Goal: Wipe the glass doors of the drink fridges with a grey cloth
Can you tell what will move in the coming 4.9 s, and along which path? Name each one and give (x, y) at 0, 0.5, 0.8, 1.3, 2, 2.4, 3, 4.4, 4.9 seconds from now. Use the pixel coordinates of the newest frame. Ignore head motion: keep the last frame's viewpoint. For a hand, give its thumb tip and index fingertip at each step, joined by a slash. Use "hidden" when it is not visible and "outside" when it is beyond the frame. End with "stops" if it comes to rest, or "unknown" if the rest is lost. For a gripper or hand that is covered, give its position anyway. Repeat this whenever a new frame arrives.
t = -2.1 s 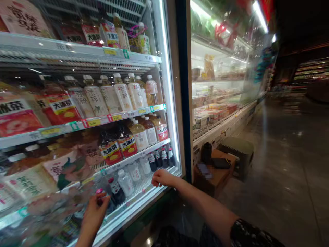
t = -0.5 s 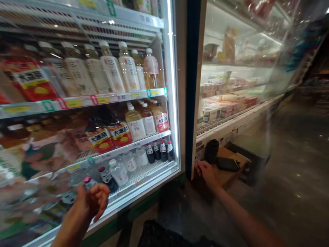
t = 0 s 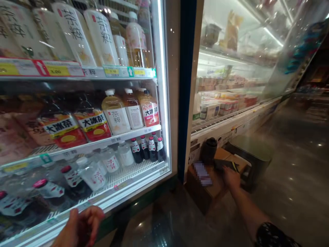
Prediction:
grey and yellow cloth: (225, 165) (129, 234) hidden hidden hidden hidden outside outside outside
right hand: (224, 171)/(221, 169) (146, 209)/(150, 199) unknown

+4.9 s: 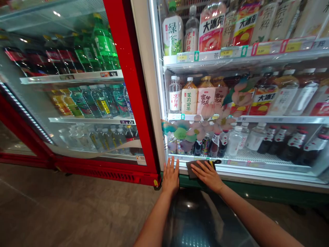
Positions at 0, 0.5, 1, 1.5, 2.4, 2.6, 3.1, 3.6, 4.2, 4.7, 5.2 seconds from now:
grey and yellow cloth: (200, 168) (210, 169) (218, 171) (231, 168) (247, 160) (257, 168) (274, 169) (280, 165) (311, 168) (318, 173) outside
left hand: (174, 174)/(179, 160) (186, 169)/(188, 156) (198, 168)/(202, 155) (210, 169)/(218, 158) (226, 173)/(236, 161) (227, 173)/(238, 161) (230, 172)/(244, 164) (239, 178)/(253, 168) (245, 183)/(258, 172) (251, 177)/(267, 167) (251, 175)/(265, 166)
right hand: (197, 173)/(190, 169) (206, 174)/(200, 171) (217, 173)/(210, 169) (233, 171)/(224, 167) (251, 169)/(245, 159) (258, 174)/(255, 164) (276, 174)/(279, 165) (282, 176)/(284, 165) (301, 174)/(315, 166) (311, 177)/(320, 168) (326, 175)/(328, 170)

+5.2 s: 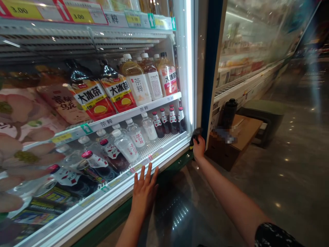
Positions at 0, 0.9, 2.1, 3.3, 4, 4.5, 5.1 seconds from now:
grey and yellow cloth: (196, 136) (199, 135) (191, 135) (163, 156) (152, 155) (138, 163) (124, 184)
left hand: (155, 183)/(158, 168) (151, 182)/(155, 167) (155, 187)/(156, 169) (139, 193)/(143, 173) (115, 214)/(119, 194) (107, 220)/(112, 199) (91, 231)/(98, 208)
right hand: (194, 141)/(195, 135) (196, 138)/(199, 132) (188, 145)/(193, 132) (167, 163)/(155, 155) (155, 163)/(143, 157) (141, 168)/(126, 166) (124, 190)/(109, 194)

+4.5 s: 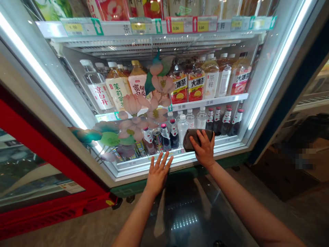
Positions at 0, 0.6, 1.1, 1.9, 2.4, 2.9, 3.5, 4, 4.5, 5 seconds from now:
grey and yellow cloth: (197, 139) (184, 150) (177, 153) (155, 144) (145, 147) (136, 150) (130, 165) (122, 165) (117, 176) (113, 179)
left hand: (165, 170)/(173, 157) (156, 171)/(164, 158) (151, 173)/(159, 158) (139, 175)/(144, 160) (127, 184)/(132, 166) (122, 185)/(127, 168) (111, 192)/(114, 172) (103, 196)/(105, 175) (95, 203)/(95, 179) (91, 203)/(90, 180)
right hand: (196, 145)/(189, 138) (182, 155)/(174, 152) (179, 155)/(168, 153) (161, 148)/(150, 143) (152, 154)/(139, 144) (146, 156)/(129, 148) (133, 171)/(119, 170) (123, 170)/(107, 169) (114, 181)/(101, 180) (107, 185)/(96, 183)

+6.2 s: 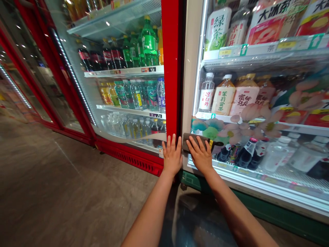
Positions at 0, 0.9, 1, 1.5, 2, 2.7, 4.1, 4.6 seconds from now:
grey and yellow cloth: (196, 143) (211, 148) (211, 148) (224, 144) (251, 136) (268, 150) (323, 151) outside
left hand: (179, 154)/(181, 137) (186, 153)/(190, 136) (189, 153)/(193, 136) (200, 153)/(207, 137) (210, 153)/(218, 136) (228, 154)/(242, 138) (255, 162)/(281, 150) (269, 165)/(296, 153)
right hand: (192, 150)/(186, 140) (208, 153)/(199, 146) (208, 152)/(200, 147) (222, 149)/(212, 142) (246, 147)/(236, 136) (266, 155)/(253, 145) (305, 160)/(314, 145) outside

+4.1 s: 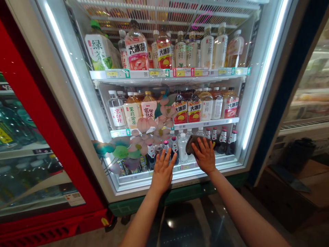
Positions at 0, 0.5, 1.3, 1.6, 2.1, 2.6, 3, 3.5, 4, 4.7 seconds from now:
grey and yellow cloth: (197, 144) (213, 134) (223, 135) (234, 140) (248, 137) (256, 133) (255, 127) (245, 129) (242, 128) (223, 128)
left hand: (169, 169)/(176, 154) (177, 167)/(185, 152) (186, 164)/(190, 149) (188, 163)/(192, 148) (188, 162)/(192, 148) (189, 162)/(192, 148) (187, 163)/(191, 148) (187, 164)/(191, 148) stops
right hand: (194, 153)/(192, 143) (211, 145)/(212, 133) (222, 146)/(220, 133) (230, 148)/(236, 134) (242, 146)/(251, 135) (251, 144)/(257, 133) (250, 136)/(258, 126) (245, 139)/(249, 125) (239, 137)/(244, 123) (224, 138)/(221, 124)

